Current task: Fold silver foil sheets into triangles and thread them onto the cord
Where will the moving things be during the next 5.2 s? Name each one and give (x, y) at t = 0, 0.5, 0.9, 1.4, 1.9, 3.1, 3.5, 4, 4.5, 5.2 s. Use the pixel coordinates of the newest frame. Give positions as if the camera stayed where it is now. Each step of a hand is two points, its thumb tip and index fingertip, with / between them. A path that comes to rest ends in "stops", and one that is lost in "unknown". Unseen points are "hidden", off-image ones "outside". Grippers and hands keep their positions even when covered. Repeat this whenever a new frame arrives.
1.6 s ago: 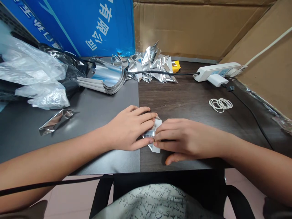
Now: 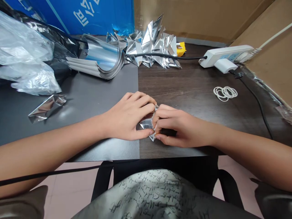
folded silver foil triangle: (150, 125) (150, 125) (150, 125) (150, 125) (151, 124) (152, 127) (154, 128) (159, 141) (160, 146) (160, 143)
left hand: (152, 130)/(150, 117) (152, 130)/(151, 117) (152, 130)/(151, 117) (153, 134)/(153, 116) (154, 135)/(154, 115) (144, 138)/(154, 118) (143, 138)/(144, 140) (146, 161)/(143, 155) (143, 153)/(145, 155) (145, 147)/(140, 152)
right hand: (157, 135)/(160, 139) (157, 134)/(160, 139) (156, 133)/(160, 138) (157, 132)/(158, 135) (157, 130)/(161, 129) (165, 118)/(162, 119) (170, 123)/(163, 126) (179, 161)/(174, 149) (181, 153)/(179, 156) (179, 147)/(182, 153)

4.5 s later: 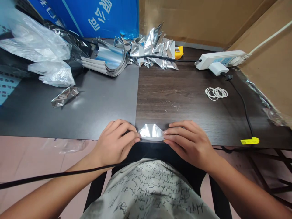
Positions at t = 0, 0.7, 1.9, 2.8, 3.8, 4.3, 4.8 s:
folded silver foil triangle: (151, 132) (151, 129) (151, 126) (159, 69) (157, 80) (158, 84) (160, 84)
left hand: (136, 136)/(138, 138) (138, 132)/(134, 136) (134, 124)/(135, 128) (156, 70)/(147, 76) (163, 85)/(152, 89) (160, 90)/(151, 95) (157, 90)/(147, 95)
right hand: (167, 138)/(165, 141) (166, 134)/(168, 138) (165, 132)/(167, 137) (161, 69)/(165, 74) (163, 79)/(161, 90) (158, 89)/(162, 94) (160, 90)/(162, 95)

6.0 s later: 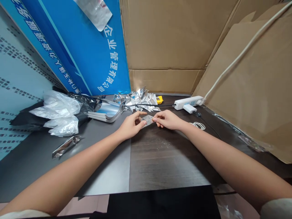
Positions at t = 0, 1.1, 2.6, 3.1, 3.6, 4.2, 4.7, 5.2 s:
folded silver foil triangle: (147, 120) (146, 112) (148, 110) (148, 110) (149, 110) (149, 109) stops
left hand: (147, 122)/(147, 115) (147, 109)/(146, 108) (145, 108)/(146, 108) (145, 107)/(146, 107) (144, 107)/(146, 106) (145, 104)/(146, 105) (145, 109)/(146, 108) (141, 106)/(142, 105)
right hand: (150, 121)/(155, 125) (151, 106)/(148, 104) (151, 107)/(149, 105) (151, 106)/(149, 105) (151, 106)/(149, 106) (151, 106)/(149, 106) (150, 107)/(148, 105) (148, 110)/(146, 105)

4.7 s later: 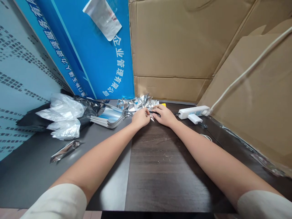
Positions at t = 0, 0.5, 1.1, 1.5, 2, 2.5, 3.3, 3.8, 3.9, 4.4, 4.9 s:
white-backed silver foil sheet: hidden hidden hidden hidden hidden hidden (135, 106) (148, 109) (150, 117) (148, 141) (152, 144)
left hand: (148, 116)/(149, 115) (144, 113)/(145, 112) (115, 125)/(117, 117) (115, 124)/(118, 119) (121, 126)/(122, 117) unknown
right hand: (153, 114)/(151, 112) (151, 117)/(149, 112) (150, 114)/(150, 110) (150, 114)/(150, 110) (151, 113)/(151, 111) (151, 113)/(151, 111) (146, 105)/(142, 102) (153, 100)/(152, 98) (152, 111)/(151, 106) (152, 139)/(151, 126) (155, 131)/(157, 125)

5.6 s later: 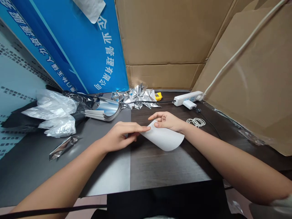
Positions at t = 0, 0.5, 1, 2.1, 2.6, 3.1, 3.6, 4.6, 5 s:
white-backed silver foil sheet: (163, 136) (155, 152) (154, 148) (146, 114) (145, 116) (146, 129) (146, 133) (145, 137) (145, 139)
left hand: (139, 134)/(152, 132) (145, 143)/(154, 136) (148, 148)/(155, 148) (140, 122)/(140, 125) (143, 124)/(131, 110) (145, 124)/(141, 124) (146, 127)/(138, 130) (145, 126)/(139, 133) (143, 124)/(139, 132)
right hand: (153, 125)/(149, 119) (150, 130)/(145, 124) (147, 127)/(146, 122) (153, 120)/(155, 128) (150, 117)/(156, 116) (148, 121)/(151, 113) (146, 126)/(146, 118) (144, 124)/(157, 130) (144, 125)/(158, 130)

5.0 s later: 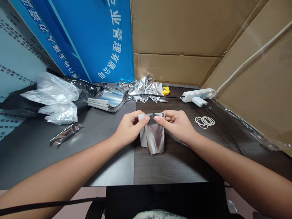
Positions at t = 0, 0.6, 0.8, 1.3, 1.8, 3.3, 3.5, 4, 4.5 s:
white-backed silver foil sheet: (153, 133) (153, 133) (153, 133) (152, 133) (149, 128) (143, 129) stops
left hand: (152, 117)/(146, 125) (151, 116)/(147, 124) (151, 116)/(148, 124) (151, 116)/(146, 124) (148, 112)/(143, 118) (142, 122)/(142, 115) (144, 137)/(144, 126) (142, 138)/(145, 123) (140, 137)/(146, 121)
right hand: (153, 118)/(166, 125) (153, 119)/(162, 125) (154, 119)/(162, 125) (157, 113)/(161, 124) (151, 119)/(158, 127) (150, 137)/(143, 123) (150, 138)/(143, 122) (150, 139)/(143, 124) (150, 139)/(144, 125)

